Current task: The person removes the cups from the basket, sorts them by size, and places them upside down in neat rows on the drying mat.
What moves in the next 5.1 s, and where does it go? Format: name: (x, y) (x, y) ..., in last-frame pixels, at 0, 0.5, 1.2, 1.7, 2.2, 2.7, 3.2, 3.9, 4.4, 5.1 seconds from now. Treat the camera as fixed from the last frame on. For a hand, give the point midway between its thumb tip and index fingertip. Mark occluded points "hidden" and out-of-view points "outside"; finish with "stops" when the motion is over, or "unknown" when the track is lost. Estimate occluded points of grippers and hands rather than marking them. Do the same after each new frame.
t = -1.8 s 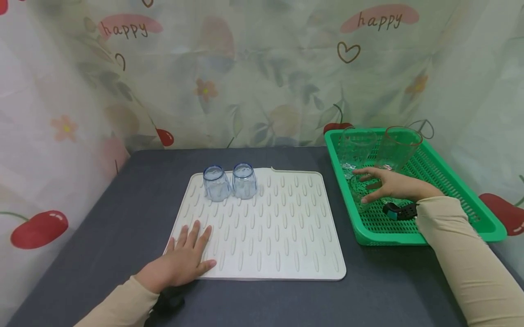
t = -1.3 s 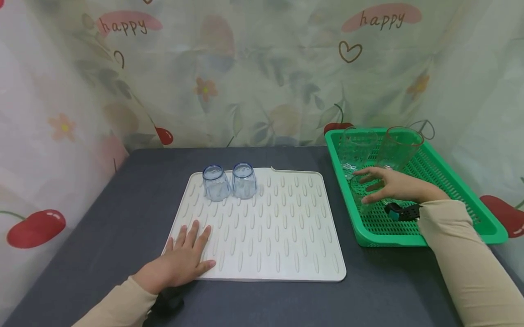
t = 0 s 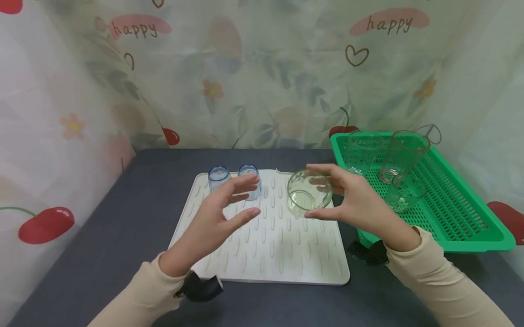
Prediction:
small green glass: (309, 193) (288, 215) (282, 215) (280, 214) (278, 214) (285, 214) (286, 209) (287, 174) (282, 180) (280, 180)
left hand: (259, 194) (280, 213) (275, 212) (273, 209) (269, 205) (269, 211) (271, 217) (236, 234) (220, 241) unknown
right hand: (304, 190) (286, 213) (285, 214) (286, 220) (286, 223) (296, 216) (298, 197) (289, 165) (279, 171) (276, 170)

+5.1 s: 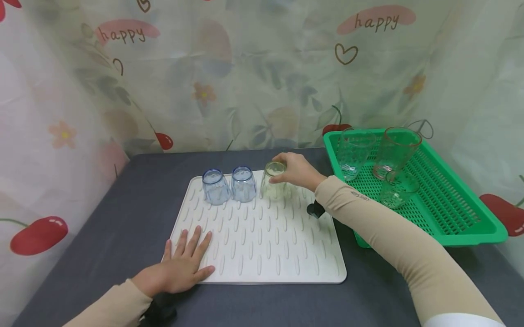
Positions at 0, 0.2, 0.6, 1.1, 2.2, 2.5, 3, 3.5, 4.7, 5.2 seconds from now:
right hand: (270, 171) (269, 174) (268, 175) (266, 176) (267, 177) (267, 178) (267, 178) (268, 175) (367, 130) (389, 146)

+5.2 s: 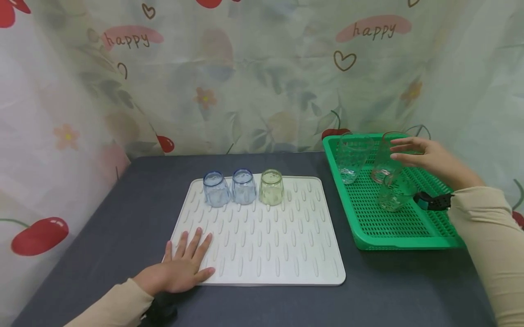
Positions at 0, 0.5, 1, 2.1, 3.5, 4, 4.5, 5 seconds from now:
small green glass: (396, 193) (396, 193) (395, 192) (377, 167) (281, 220) (278, 224) stops
right hand: (387, 150) (387, 165) (386, 180) (378, 158) (280, 218) (278, 215) (276, 220) (275, 223)

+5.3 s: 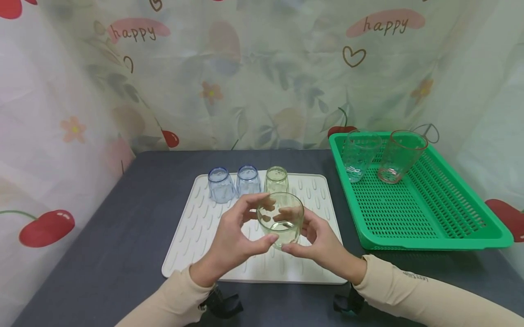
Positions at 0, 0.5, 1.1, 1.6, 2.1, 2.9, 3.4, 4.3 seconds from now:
small green glass: (281, 219) (278, 218) (287, 217) (294, 203) (315, 154) (307, 171) (305, 179) (307, 184)
left hand: (272, 213) (267, 213) (267, 218) (263, 213) (236, 201) (229, 237) (223, 243) unknown
right hand: (280, 224) (283, 224) (296, 216) (304, 201) (326, 147) (305, 163) (301, 167) (302, 176)

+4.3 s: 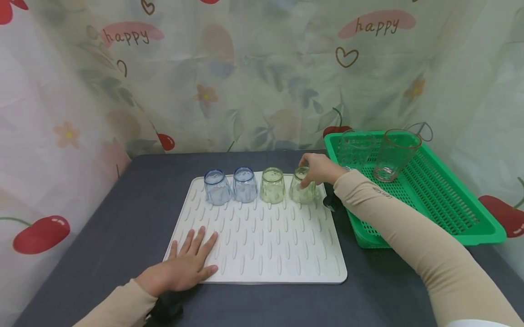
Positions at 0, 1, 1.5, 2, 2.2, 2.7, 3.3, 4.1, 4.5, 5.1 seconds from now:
tall clear glass: (354, 151) (354, 151) (354, 151) (354, 151) (354, 151) (354, 151) (354, 151) (355, 157) (355, 157) (359, 165)
right hand: (298, 176) (297, 179) (296, 178) (299, 168) (303, 156) (337, 118) (358, 124) (355, 139) (355, 140) (358, 143)

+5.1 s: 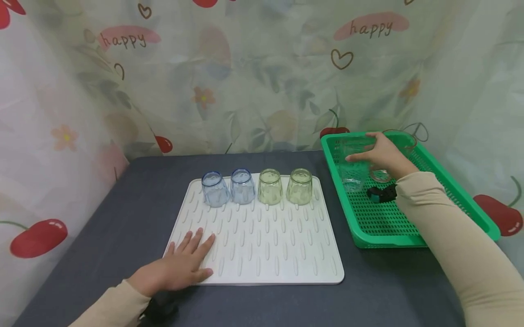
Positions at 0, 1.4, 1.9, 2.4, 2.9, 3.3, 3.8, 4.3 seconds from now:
tall clear glass: (355, 164) (296, 193) (275, 218) (270, 221) (264, 218) (259, 210) (259, 205) (274, 203)
left hand: (217, 249) (251, 199) (264, 205) (265, 210) (258, 204) (249, 195) (234, 193) (237, 201)
right hand: (354, 143) (296, 181) (274, 207) (268, 212) (264, 212) (265, 218) (278, 219) (297, 200)

